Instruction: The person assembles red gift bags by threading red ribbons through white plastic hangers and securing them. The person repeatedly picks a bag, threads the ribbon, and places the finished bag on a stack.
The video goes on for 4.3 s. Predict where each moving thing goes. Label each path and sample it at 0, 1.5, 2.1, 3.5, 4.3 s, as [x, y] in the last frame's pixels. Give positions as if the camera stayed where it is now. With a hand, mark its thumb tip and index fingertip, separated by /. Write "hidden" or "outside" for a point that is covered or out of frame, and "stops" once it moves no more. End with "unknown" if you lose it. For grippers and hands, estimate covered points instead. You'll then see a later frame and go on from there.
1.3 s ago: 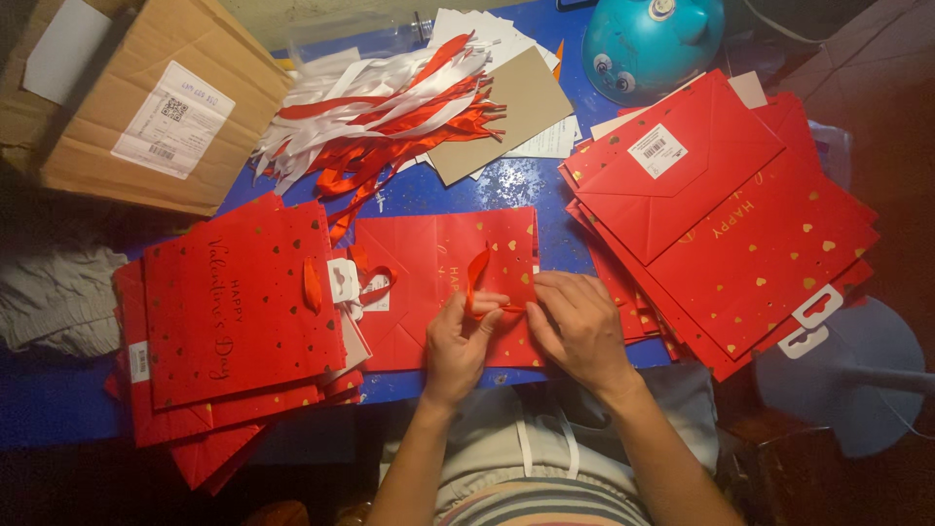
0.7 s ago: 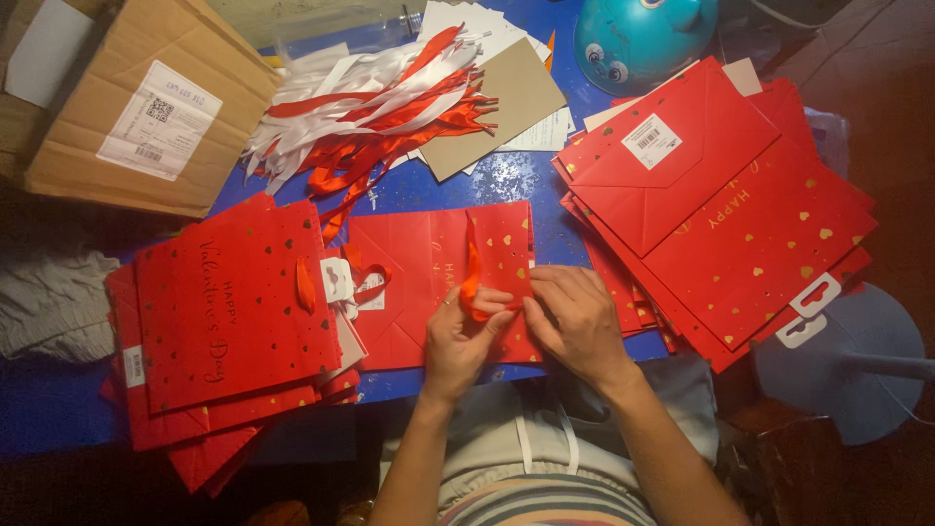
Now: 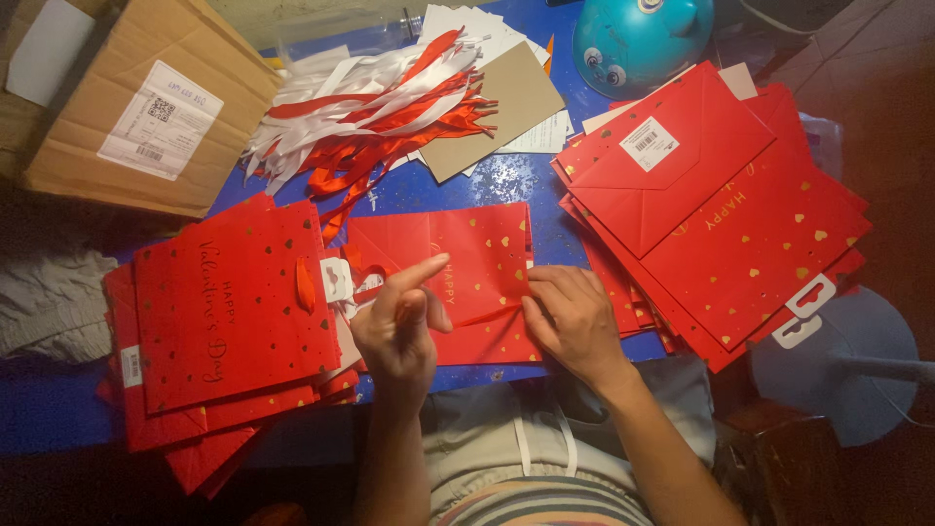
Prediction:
red satin ribbon: [465, 320] [495, 309] [495, 323] [498, 325] [515, 281]
left hand: [414, 291]/[438, 267] [496, 265]/[492, 261] [503, 275]/[495, 272] [503, 272]/[489, 279] [500, 273]/[489, 278]
right hand: [527, 300]/[530, 286] [522, 283]/[507, 249] [520, 279]/[514, 265] [516, 280]/[520, 270] [505, 279]/[505, 269]

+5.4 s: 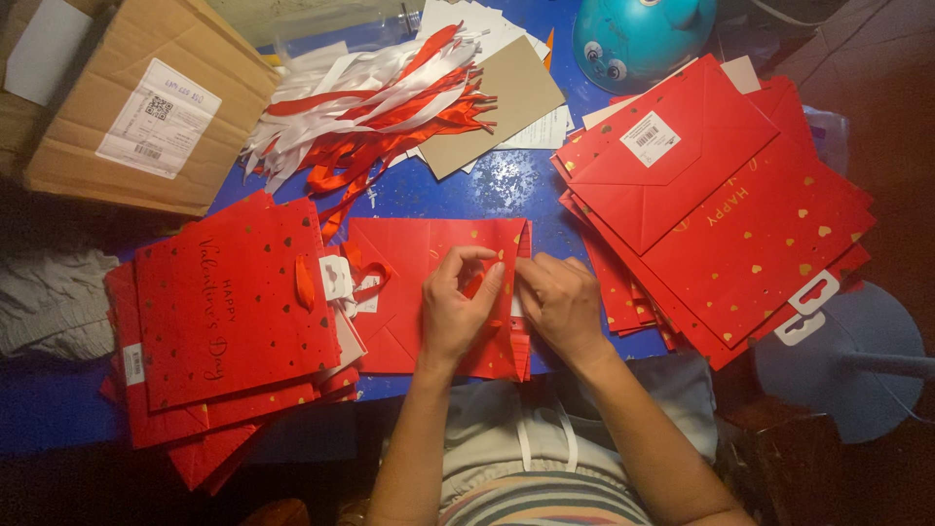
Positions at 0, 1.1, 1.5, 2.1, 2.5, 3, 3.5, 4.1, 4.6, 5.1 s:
red Valentine's gift bag: [440, 297] [442, 293] [447, 291] [466, 300] [472, 313] [522, 311] [496, 241] [458, 253] stops
red satin ribbon: [489, 281] [570, 249] [514, 281] [518, 287] [523, 303] [641, 289] hidden hidden hidden hidden
red satin ribbon: hidden hidden hidden hidden hidden hidden hidden hidden [380, 141] [419, 162]
left hand: [504, 267]/[490, 252] [505, 271]/[498, 243] [503, 280]/[495, 228] [505, 290]/[508, 244] [525, 311]/[525, 255] [490, 408]/[465, 406] [517, 296]/[516, 275] [510, 271]/[495, 238] [469, 125]/[474, 106] [532, 245]/[529, 236]
right hand: [516, 275]/[514, 267] [615, 263]/[608, 246] [549, 270]/[533, 271] [550, 313]/[532, 286] [546, 303]/[580, 263] [598, 297]/[610, 265] [580, 273]/[601, 226] [532, 282]/[543, 234] [528, 282]/[531, 248] [553, 270]/[558, 235]

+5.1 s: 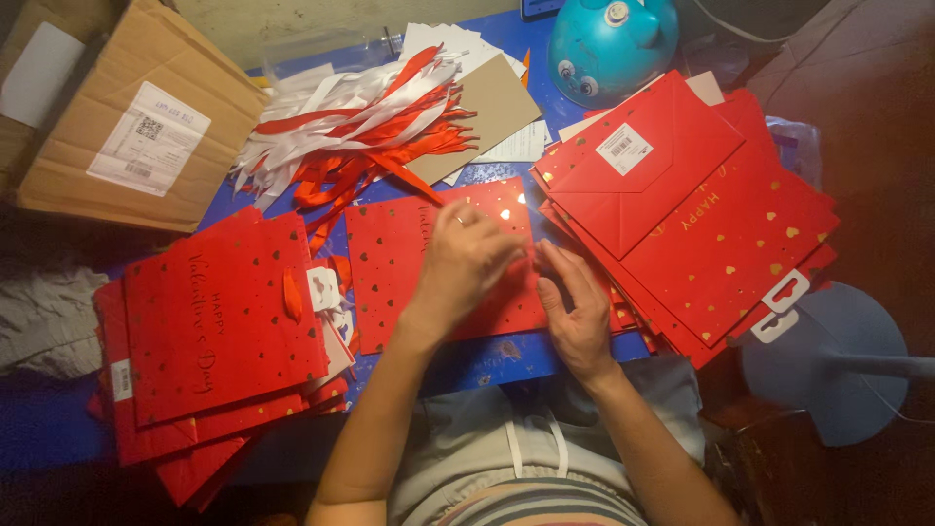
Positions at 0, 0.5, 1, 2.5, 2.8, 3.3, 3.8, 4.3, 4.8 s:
red Valentine's gift bag: [444, 264] [446, 264] [446, 264] [432, 268] [433, 269] [432, 269] stops
red satin ribbon: [406, 177] [441, 212] [720, 323] [609, 301] [610, 300] [610, 303] [607, 303] [606, 307] [475, 275]
left hand: [518, 255]/[515, 246] [540, 292]/[542, 280] [542, 280]/[537, 268] [499, 279]/[490, 238] [480, 272]/[486, 243] [510, 300]/[491, 285] [484, 280]/[484, 265] [494, 285]/[494, 268] [491, 279]/[481, 249]
right hand: [539, 279]/[543, 244] [555, 290]/[552, 277] outside/[909, 372] [512, 287]/[511, 279] [511, 293]/[511, 283] [515, 289]/[518, 281] [510, 292]/[513, 283] [510, 286]/[513, 279] [502, 293]/[511, 281]

